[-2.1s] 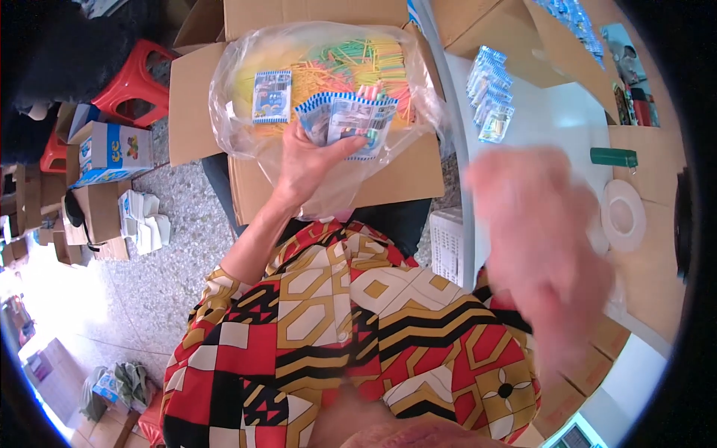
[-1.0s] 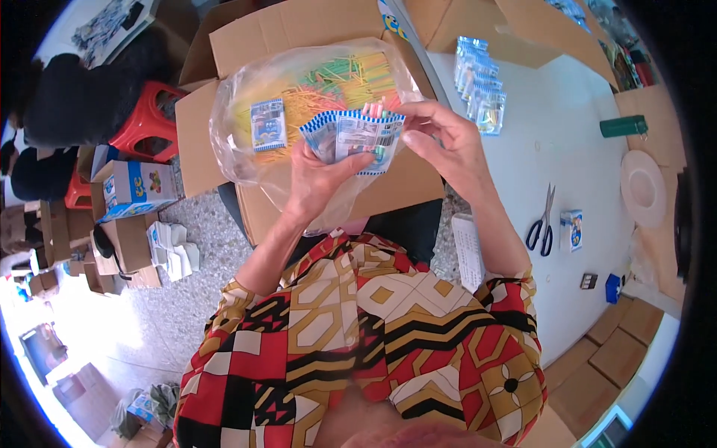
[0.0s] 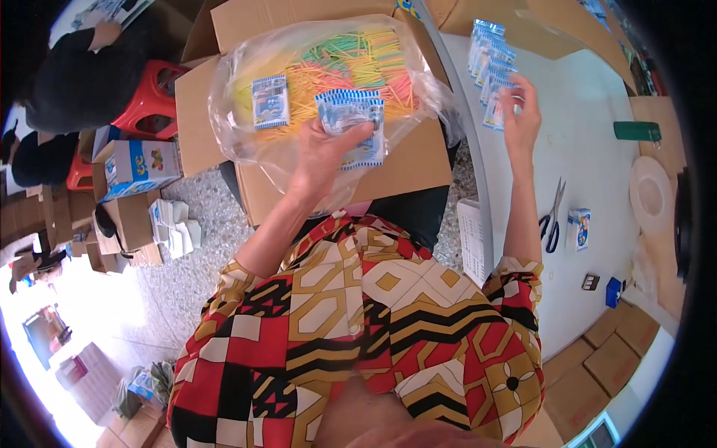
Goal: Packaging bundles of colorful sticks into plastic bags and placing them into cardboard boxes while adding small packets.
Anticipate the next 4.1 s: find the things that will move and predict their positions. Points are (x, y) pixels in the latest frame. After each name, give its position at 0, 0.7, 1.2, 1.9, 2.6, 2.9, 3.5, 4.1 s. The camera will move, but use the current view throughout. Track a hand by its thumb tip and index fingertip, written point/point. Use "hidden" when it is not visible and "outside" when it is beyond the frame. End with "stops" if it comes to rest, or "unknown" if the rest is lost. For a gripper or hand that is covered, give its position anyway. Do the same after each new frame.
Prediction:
blue and white striped packet: (358, 132) (349, 129) (344, 129) (335, 144) (287, 150) (282, 145) (306, 144) (307, 140)
left hand: (367, 127)/(365, 114) (349, 140)/(349, 120) (348, 141)/(344, 121) (338, 152)/(330, 135) (288, 160)/(273, 135) (283, 156)/(270, 135) (307, 154)/(296, 130) (307, 151)/(299, 129)
right hand: (505, 90)/(510, 80) (366, 122)/(367, 110) (364, 122)/(366, 112) (361, 152)/(354, 141) (376, 103)/(376, 97) (360, 127)/(362, 120) (397, 117)/(396, 108) (393, 121)/(393, 111)

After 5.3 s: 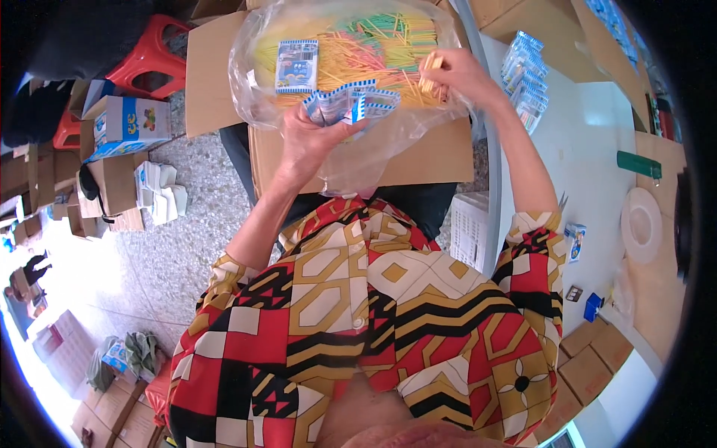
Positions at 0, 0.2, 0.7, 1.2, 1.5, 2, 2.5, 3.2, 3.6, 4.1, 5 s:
blue and white striped packet: (374, 109) (381, 101) (393, 99) (399, 101) (402, 93) (426, 94) (535, 132) (528, 128) stops
blue and white striped packet: hidden hidden hidden hidden hidden hidden (392, 98) (405, 99) (414, 109) (404, 115) (339, 87)
bundle of yellow sticks: (430, 74) (443, 45) (428, 64) (423, 69) (424, 83) (425, 104) (532, 137) (527, 131) stops
left hand: (357, 123)/(354, 102) (361, 115)/(360, 98) (378, 111)/(374, 95) (394, 107)/(388, 86) (400, 98)/(395, 74) (400, 100)/(402, 80) (384, 100)/(386, 86) (400, 103)/(399, 88) (402, 115)/(404, 99) (394, 127)/(393, 112) (342, 105)/(334, 86)
right hand: (424, 73)/(424, 72) (435, 42)/(428, 39) (415, 68)/(409, 64) (413, 71)/(405, 59) (422, 66)/(403, 30) (456, 85)/(448, 77) (545, 129)/(545, 122) (542, 118)/(548, 112) (433, 111)/(431, 93) (421, 110)/(425, 96) (436, 80)/(435, 76)

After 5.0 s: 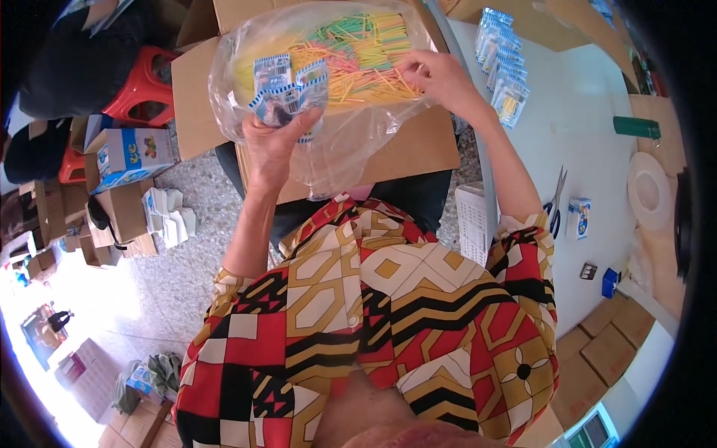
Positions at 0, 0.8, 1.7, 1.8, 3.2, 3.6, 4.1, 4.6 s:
blue and white striped packet: (310, 95) (283, 103) (292, 100) (291, 100) (331, 98) (351, 105) stops
bundle of yellow sticks: hidden hidden hidden hidden (404, 56) (378, 67) (364, 76) (362, 72)
left hand: (315, 111)/(306, 95) (292, 115)/(281, 98) (300, 117)/(290, 99) (301, 117)/(292, 99) (333, 125)/(319, 99) (348, 125)/(343, 108) (350, 117)/(345, 102) (363, 110)/(359, 91)
right hand: (410, 72)/(409, 69) (362, 79)/(366, 75) (387, 104)/(394, 101) (383, 104)/(394, 99) (404, 59)/(399, 58) (382, 65)/(373, 63) (362, 85)/(355, 78) (402, 40)/(374, 11)

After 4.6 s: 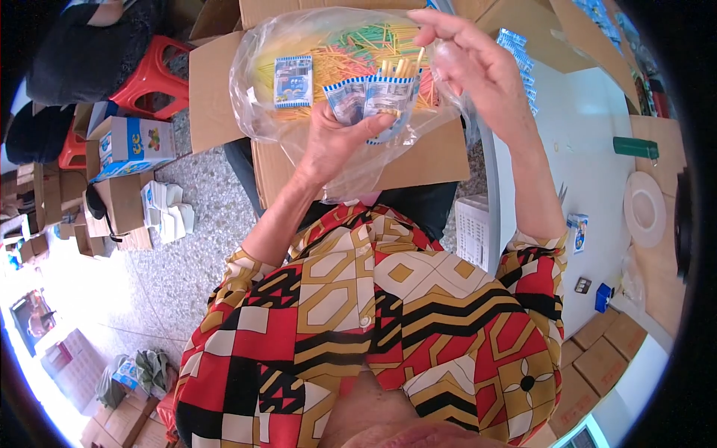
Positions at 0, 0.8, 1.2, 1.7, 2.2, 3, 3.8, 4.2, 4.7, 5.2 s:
blue and white striped packet: (387, 108) (516, 95) (519, 124) stops
blue and white striped packet: hidden (368, 110) (363, 114) (381, 120) (369, 140) (384, 179) (381, 156) (351, 136) (346, 139) (347, 143)
bundle of yellow sticks: (393, 81) (512, 101) (516, 129) stops
left hand: (389, 117)/(385, 99) (370, 101)/(380, 105) (367, 109)/(371, 104) (392, 123)/(392, 116) (377, 151)/(367, 148) (375, 188)/(375, 180) (375, 168)/(372, 161) (355, 145)/(348, 146) stops
right hand: (438, 55)/(413, 24) (536, 99)/(531, 89) (533, 121)/(530, 115) (509, 106)/(515, 91) (396, 148)/(399, 138) (399, 182)/(400, 178) (393, 161)/(393, 152) (432, 74)/(426, 68) (423, 77)/(420, 73) (425, 79)/(418, 72)

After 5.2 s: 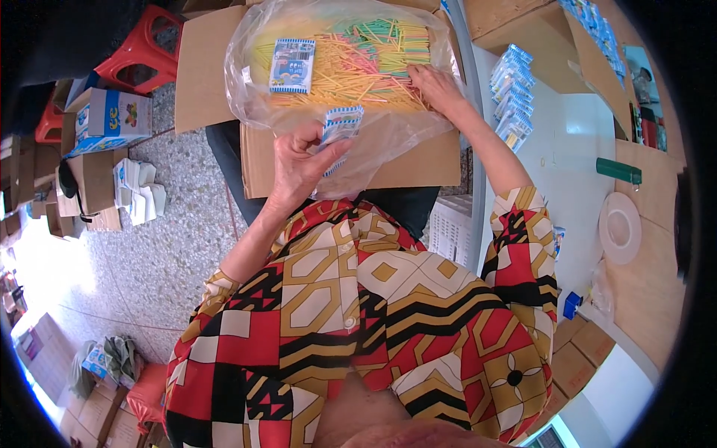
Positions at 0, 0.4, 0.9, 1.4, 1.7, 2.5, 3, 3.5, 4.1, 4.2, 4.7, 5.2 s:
blue and white striped packet: (338, 136) (340, 136) (351, 125) (367, 123) (367, 125) (372, 111) (375, 97) (432, 106) (499, 139) (499, 141) (498, 140) (493, 135)
bundle of pink sticks: hidden (425, 80) (421, 84) (411, 97) (396, 99) (373, 108) (374, 108) (427, 112) (499, 141) (498, 143) (498, 143) (493, 139)
left hand: (345, 144)/(340, 142) (346, 145)/(342, 140) (355, 137)/(347, 135) (360, 136)/(351, 132) (353, 133)/(350, 126) (376, 121)/(381, 114) (355, 87)/(377, 94) (389, 112)/(393, 111) (360, 120)/(366, 119) (351, 120)/(357, 118) (451, 81)/(446, 58) (504, 61)/(500, 57)
right hand: (419, 79)/(413, 70) (427, 74)/(421, 70) (419, 90)/(417, 89) (409, 101)/(404, 97) (391, 110)/(389, 107) (394, 83)/(379, 68) (411, 95)/(400, 77) (468, 116)/(464, 106) (514, 137)/(514, 135) (514, 139)/(514, 135) (496, 145)/(524, 133) (487, 142)/(513, 127)

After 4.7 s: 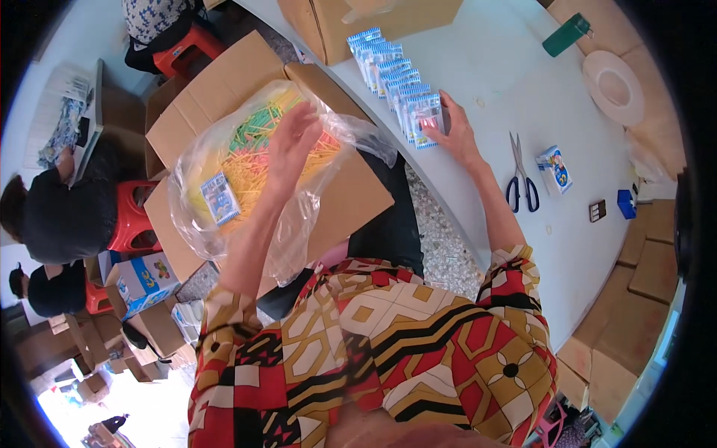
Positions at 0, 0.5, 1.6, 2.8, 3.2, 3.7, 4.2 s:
stack of filled blue and white packets: (392, 85) (389, 84) (409, 89) (412, 94) (432, 76) (476, 43) outside
left hand: (317, 127)/(307, 107) (366, 52)/(365, 49) (415, 114)/(399, 76) (419, 118)/(398, 87) (432, 103)/(410, 64) (470, 96)/(454, 40) (471, 17)/outside
right hand: (427, 128)/(443, 94) (415, 132)/(428, 98) (398, 119)/(419, 73) (402, 118)/(414, 83) (425, 101)/(425, 79) (460, 77)/(452, 39) (466, 1)/outside

